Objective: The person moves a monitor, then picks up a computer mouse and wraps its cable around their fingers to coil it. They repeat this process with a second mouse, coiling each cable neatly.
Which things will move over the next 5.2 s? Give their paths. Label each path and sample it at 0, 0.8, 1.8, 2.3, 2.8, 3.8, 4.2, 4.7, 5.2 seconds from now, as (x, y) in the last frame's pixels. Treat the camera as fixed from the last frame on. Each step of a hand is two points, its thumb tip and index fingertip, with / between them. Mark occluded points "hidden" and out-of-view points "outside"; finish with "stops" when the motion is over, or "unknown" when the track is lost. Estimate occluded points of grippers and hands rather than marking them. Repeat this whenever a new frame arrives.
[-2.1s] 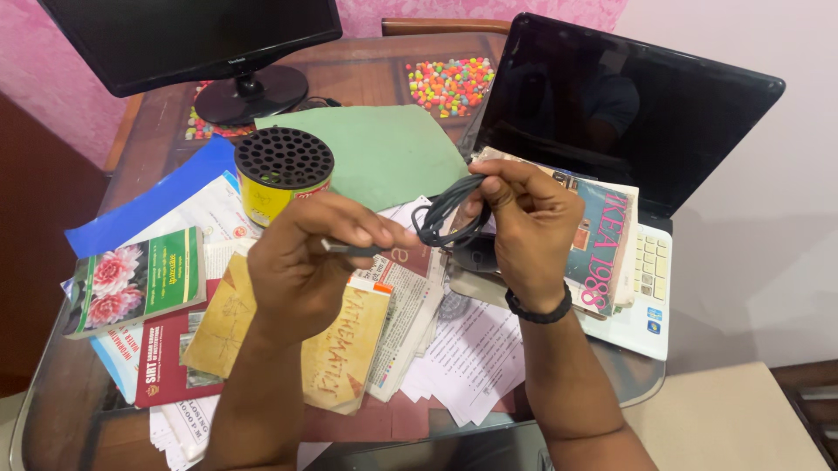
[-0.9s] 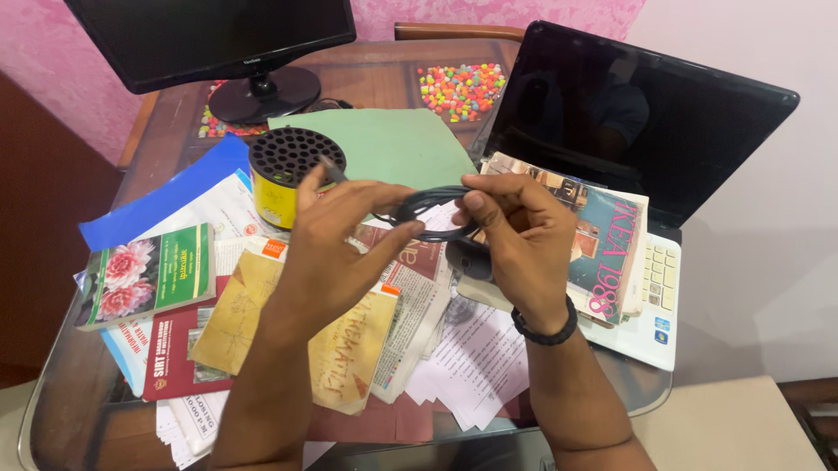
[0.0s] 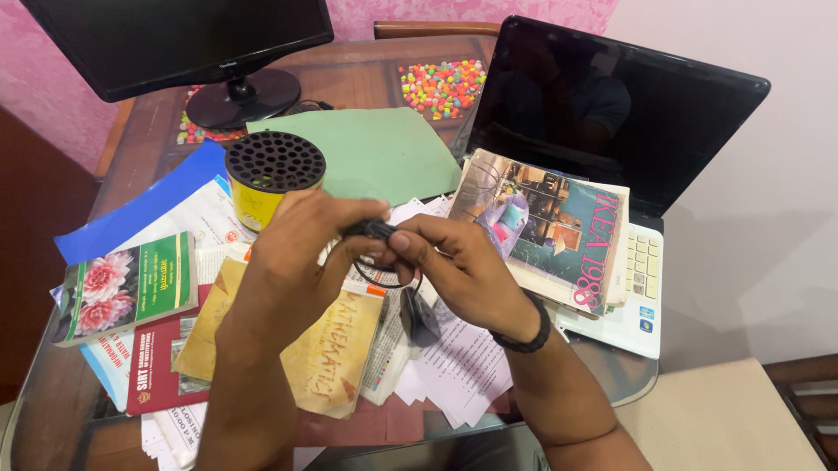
black wired mouse with grey trim: (418, 318) (414, 317) (417, 312) (410, 316) (408, 308) (370, 259) (365, 269) (365, 270) (374, 245)
left hand: (372, 240)/(375, 211) (339, 211)/(338, 200) (334, 207)/(331, 206) (367, 240)/(346, 216) (363, 243)/(346, 220) (241, 206)/(198, 207) (233, 194)/(194, 193) (286, 175)/(256, 136) (308, 182)/(294, 146)
right hand: (402, 239)/(383, 257) (406, 238)/(391, 256) (414, 251)/(397, 265) (414, 236)/(388, 251) (399, 238)/(378, 240) (352, 278)/(369, 245) (357, 279)/(364, 244) (374, 262)/(382, 221) (394, 232)/(424, 196)

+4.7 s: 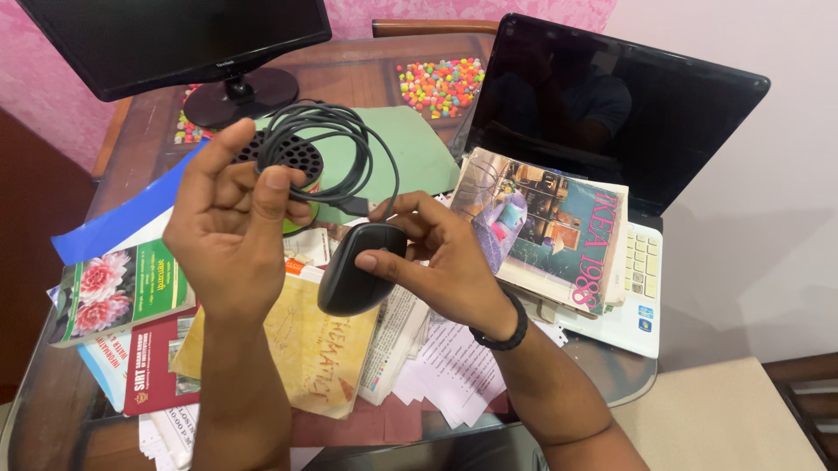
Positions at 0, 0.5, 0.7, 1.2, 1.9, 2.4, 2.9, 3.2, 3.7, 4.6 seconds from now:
black wired mouse with grey trim: (360, 268) (369, 243) (372, 241) (367, 237) (363, 241) (363, 238) (365, 232) (371, 234) (377, 228) (381, 188)
left hand: (280, 173)/(249, 134) (302, 180)/(288, 144) (304, 177)/(291, 133) (332, 191)/(310, 166) (333, 190)/(308, 150) (334, 196)/(311, 158) (334, 203)/(315, 178) (337, 221)/(320, 213) (330, 214)/(317, 156) (349, 220)/(349, 177)
right hand: (369, 260)/(377, 219) (389, 230)/(419, 194) (394, 226)/(423, 187) (395, 220)/(417, 176) (394, 220)/(392, 179) (398, 216)/(396, 174) (408, 206)/(398, 175) (409, 206)/(401, 171) (403, 208)/(403, 166) (439, 181)/(417, 154)

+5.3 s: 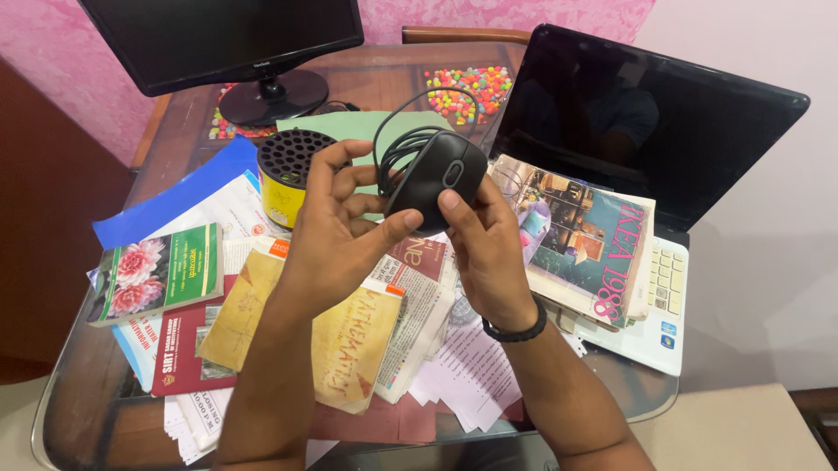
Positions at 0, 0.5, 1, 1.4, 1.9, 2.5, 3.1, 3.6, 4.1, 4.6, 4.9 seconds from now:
black wired mouse with grey trim: (436, 183) (448, 187) (445, 190) (418, 164) (181, 130) (219, 127) (218, 131) (203, 129) stops
left hand: (415, 220)/(371, 151) (428, 226)/(403, 147) (428, 227)/(402, 153) (399, 200)/(365, 128) (172, 117)/(170, 122) (216, 112)/(209, 119) (214, 126)/(184, 141) (274, 98)/(267, 100) (328, 99)/(327, 104) (352, 114)/(338, 99) (338, 101)/(328, 72)
right hand: (451, 194)/(440, 163) (479, 191)/(450, 170) (477, 193)/(445, 176) (464, 198)/(445, 160) (357, 249)/(376, 188) (363, 267)/(372, 208) unknown

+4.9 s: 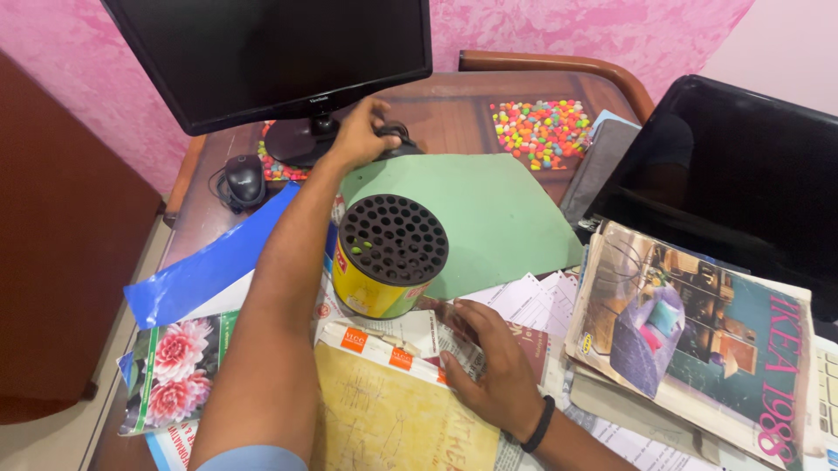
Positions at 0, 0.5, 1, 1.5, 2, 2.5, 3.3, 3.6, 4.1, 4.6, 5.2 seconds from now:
glossy black wired mouse: (395, 144) (447, 131) (540, 409) (535, 423) (536, 441) (540, 443) (539, 437) (537, 438) (540, 444) (544, 456) (550, 457)
left hand: (396, 144)/(386, 111) (426, 109)/(420, 60) (516, 356)/(510, 321) (503, 368)/(510, 341) (503, 373)/(507, 354) (503, 367)/(501, 353) (501, 367)/(494, 356) (498, 364)/(491, 351) (503, 373)/(497, 361) (512, 380)/(510, 363) (516, 389)/(520, 377)
right hand: (447, 355)/(461, 305) (466, 351)/(481, 321) (571, 344)/(575, 328) (542, 385)/(540, 352) (535, 382)/(531, 358) (531, 380)/(515, 357) (530, 379)/(525, 352) (540, 369)/(522, 357) (538, 368)/(523, 358) (530, 378)/(520, 360) (529, 376)/(526, 361)

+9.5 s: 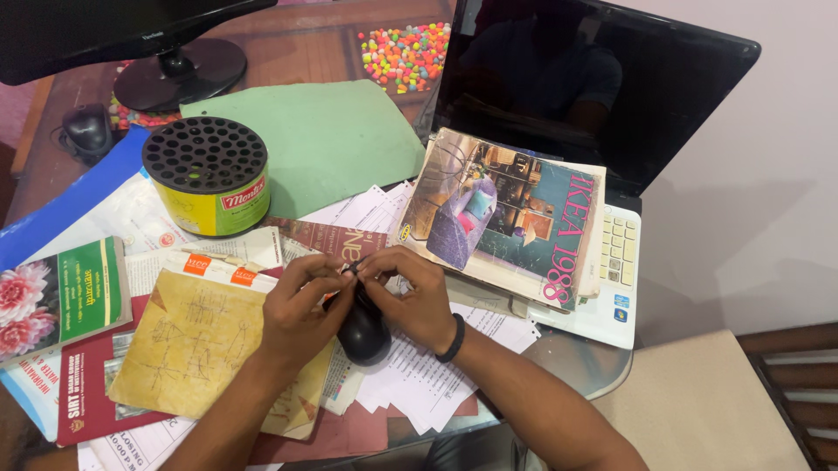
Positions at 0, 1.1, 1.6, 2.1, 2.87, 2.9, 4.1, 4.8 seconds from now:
glossy black wired mouse: (363, 328) (358, 333) (355, 334) (352, 340) (372, 354) (371, 356) (374, 366) (348, 368)
left hand: (350, 286)/(344, 279) (332, 272)/(324, 265) (324, 262)/(312, 255) (301, 248)/(287, 248) (257, 249)/(243, 204) (259, 251)/(245, 203) (293, 241)/(295, 183) (247, 197)/(265, 190)
right hand: (368, 279)/(369, 273) (378, 265)/(374, 253) (369, 281)/(376, 239) (381, 279)/(372, 240) (375, 272)/(381, 231) (372, 276)/(377, 234) (335, 251)/(341, 233) (291, 306)/(284, 315)

